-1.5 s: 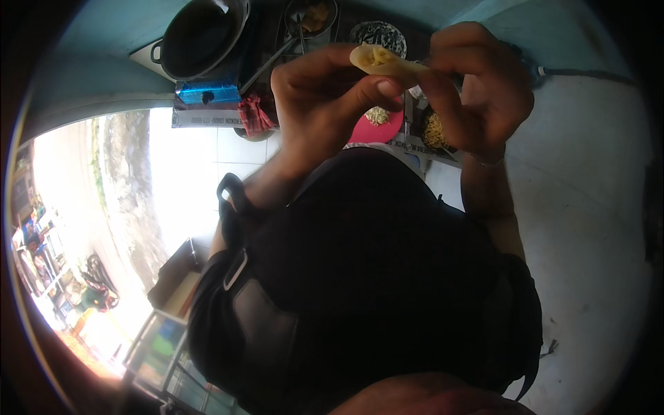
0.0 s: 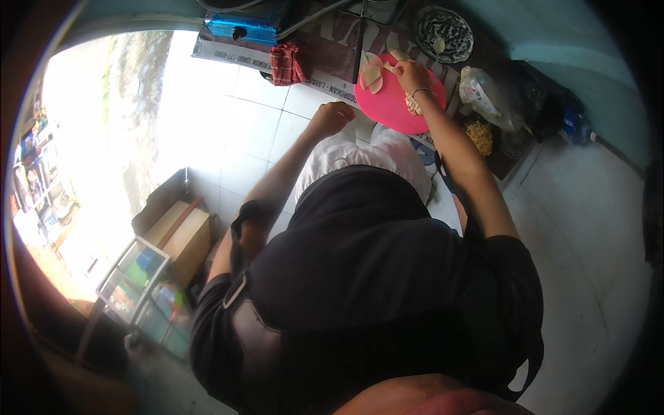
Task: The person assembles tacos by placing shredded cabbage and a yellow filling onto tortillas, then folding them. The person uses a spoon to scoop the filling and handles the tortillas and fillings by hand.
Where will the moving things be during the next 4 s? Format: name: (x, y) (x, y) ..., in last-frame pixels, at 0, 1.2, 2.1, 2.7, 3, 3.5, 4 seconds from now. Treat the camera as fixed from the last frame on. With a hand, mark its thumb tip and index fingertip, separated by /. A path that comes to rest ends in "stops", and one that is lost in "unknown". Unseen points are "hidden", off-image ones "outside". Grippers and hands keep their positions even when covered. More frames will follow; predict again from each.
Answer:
pale thin tortilla: (370, 75) (370, 68) (437, 126) (466, 160) (467, 161) (456, 159) (462, 153)
metal filling spoon: hidden (475, 163) hidden hidden hidden (482, 176) (464, 154)
left hand: (350, 116)/(351, 116) (371, 78)/(371, 73) (435, 113)/(444, 114) (469, 146)/(472, 143) (469, 153)/(476, 139) (470, 144)/(467, 142) (462, 150)/(468, 143)
right hand: (396, 68)/(398, 67) (416, 125)/(421, 118) (444, 155)/(448, 124) (474, 184)/(476, 171) (495, 187)/(505, 172) (482, 175)/(490, 170) (473, 162)/(477, 166)

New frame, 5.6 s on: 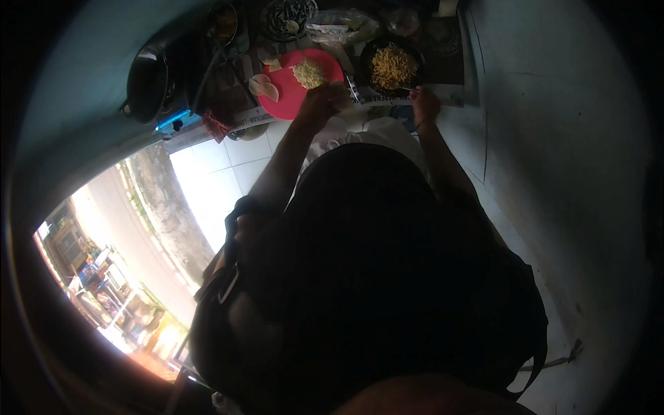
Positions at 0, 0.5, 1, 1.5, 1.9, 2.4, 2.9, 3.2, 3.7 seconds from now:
pale thin tortilla: (341, 99) (344, 93) (367, 73) (403, 55) (400, 44) (405, 40) (415, 52) (417, 56) (401, 44)
metal filling spoon: (406, 89) (411, 84) (442, 68) (450, 53) (461, 53) (463, 55) (451, 54) (458, 52) (460, 46)
left hand: (342, 106)/(344, 90) (342, 96)/(347, 86) (361, 85)/(361, 72) (376, 33)/(394, 39) (379, 41)/(401, 26) (368, 26)/(400, 17) (357, 15)/(409, 16) (359, 17)/(412, 17) (359, 20)/(394, 20)
right hand: (416, 85)/(416, 84) (425, 88)/(422, 88) (470, 70)/(461, 69) (497, 58)/(480, 52) (506, 74)/(487, 62) (520, 105)/(502, 77) (518, 107)/(499, 85) (524, 105)/(505, 83) (530, 105)/(513, 84)

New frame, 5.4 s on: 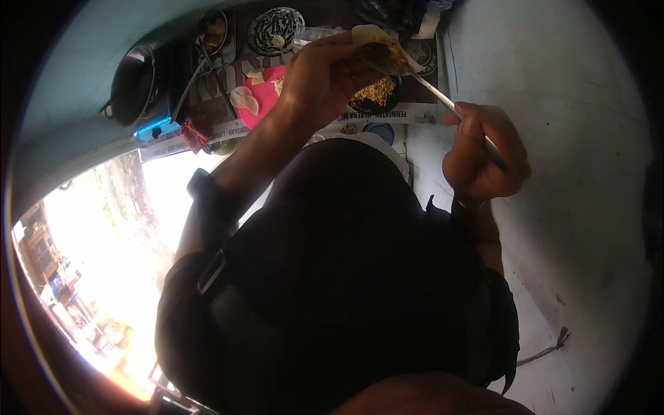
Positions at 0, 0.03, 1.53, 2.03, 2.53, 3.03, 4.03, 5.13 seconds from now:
pale thin tortilla: (382, 50) (382, 50) (372, 55) (375, 59) (371, 77) (373, 75) (376, 62) (375, 78)
metal filling spoon: (427, 85) (427, 85) (415, 83) (426, 72) (436, 71) (437, 72) (437, 62) (455, 91)
left hand: (350, 38)/(377, 35) (349, 38)/(377, 35) (336, 39)/(368, 37) (334, 42)/(366, 42) (332, 49)/(364, 57) (336, 48)/(369, 55) (338, 38)/(368, 43) (343, 48)/(374, 55)
right hand: (465, 111)/(463, 107) (464, 110)/(462, 106) (444, 107)/(449, 101) (460, 101)/(461, 90) (482, 93)/(473, 89) (479, 99)/(476, 92) (498, 98)/(487, 90) (527, 120)/(514, 103)

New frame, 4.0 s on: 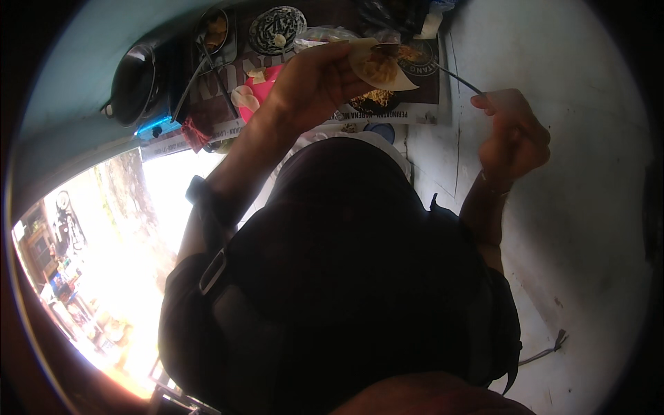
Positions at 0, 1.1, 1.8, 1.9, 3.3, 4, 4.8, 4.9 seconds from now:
pale thin tortilla: (379, 66) (378, 83) (369, 81) (368, 80) (304, 96) (257, 119) (241, 119) (238, 118)
metal filling spoon: (441, 68) (457, 97) (448, 69) (451, 64) hidden hidden hidden hidden
left hand: (341, 42)/(371, 48) (347, 53)/(377, 59) (337, 54)/(367, 60) (338, 54)/(368, 60) (293, 95)/(307, 79) (242, 121)/(257, 102) (244, 135)/(238, 92) (241, 139)/(238, 102)
right hand: (500, 105)/(490, 97) (528, 126)/(516, 109) (512, 94)/(497, 83) (511, 94)/(494, 82) (329, 121)/(334, 104) (269, 118)/(269, 105) (255, 116)/(252, 101) (253, 119)/(249, 105)

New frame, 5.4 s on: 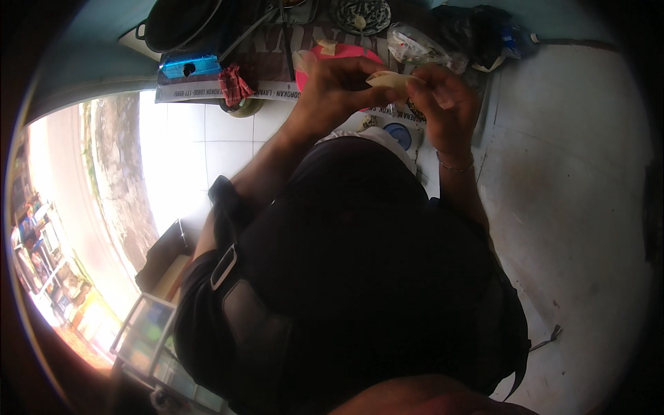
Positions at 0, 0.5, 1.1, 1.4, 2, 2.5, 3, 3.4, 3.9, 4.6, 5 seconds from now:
pale thin tortilla: (391, 81) (378, 77) (370, 71) (355, 66) (303, 47) (294, 21) (282, 6) (280, 7) (300, 3) outside outside
paste-coated metal spoon: (359, 25) (359, 25) (359, 25) (359, 25) (359, 25) (363, 33) (371, 33) (364, 34) outside outside outside
left hand: (391, 96)/(391, 81) (375, 90)/(374, 76) (374, 87)/(377, 60) (355, 80)/(357, 54) (299, 58)/(303, 40) (293, 27)/(293, 20) (270, 12)/(280, 4) (272, 14)/(278, 5) (291, 10)/outside outside outside
right hand: (411, 84)/(411, 74) (397, 81)/(395, 68) (394, 74)/(401, 68) (370, 80)/(382, 65) (367, 42)/(373, 35) (365, 53)/(378, 46) (375, 39)/(376, 40) (376, 38)/(375, 40) (408, 1)/(400, 7) outside outside

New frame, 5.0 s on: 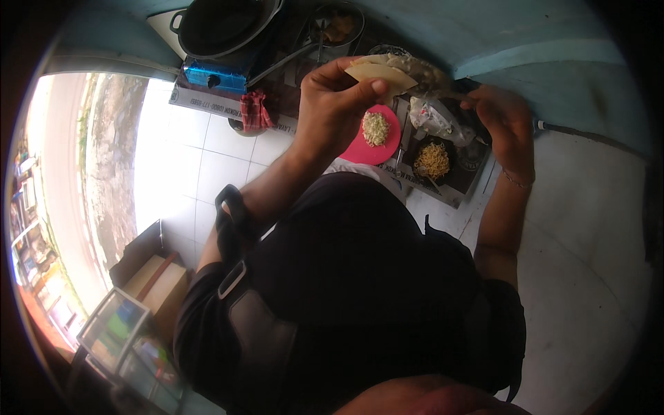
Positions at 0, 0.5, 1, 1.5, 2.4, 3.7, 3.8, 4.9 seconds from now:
pale thin tortilla: (382, 76) (381, 74) (380, 78) (380, 85) (384, 87) (381, 100) (381, 101) (384, 111)
paste-coated metal spoon: (446, 89) (459, 88) (456, 81) (459, 59) hidden hidden hidden hidden
left hand: (376, 85)/(376, 65) (370, 81)/(375, 65) (368, 86)/(373, 67) (373, 98)/(374, 72) (380, 97)/(377, 75) (391, 118)/(382, 94) (392, 118)/(383, 95) (392, 130)/(385, 96)
right hand: (477, 103)/(468, 98) (487, 102)/(475, 95) (486, 96)/(474, 89) (488, 81)/(479, 74) (411, 83)/(395, 64) (406, 106)/(409, 93) (406, 106)/(409, 94) (409, 116)/(420, 102)

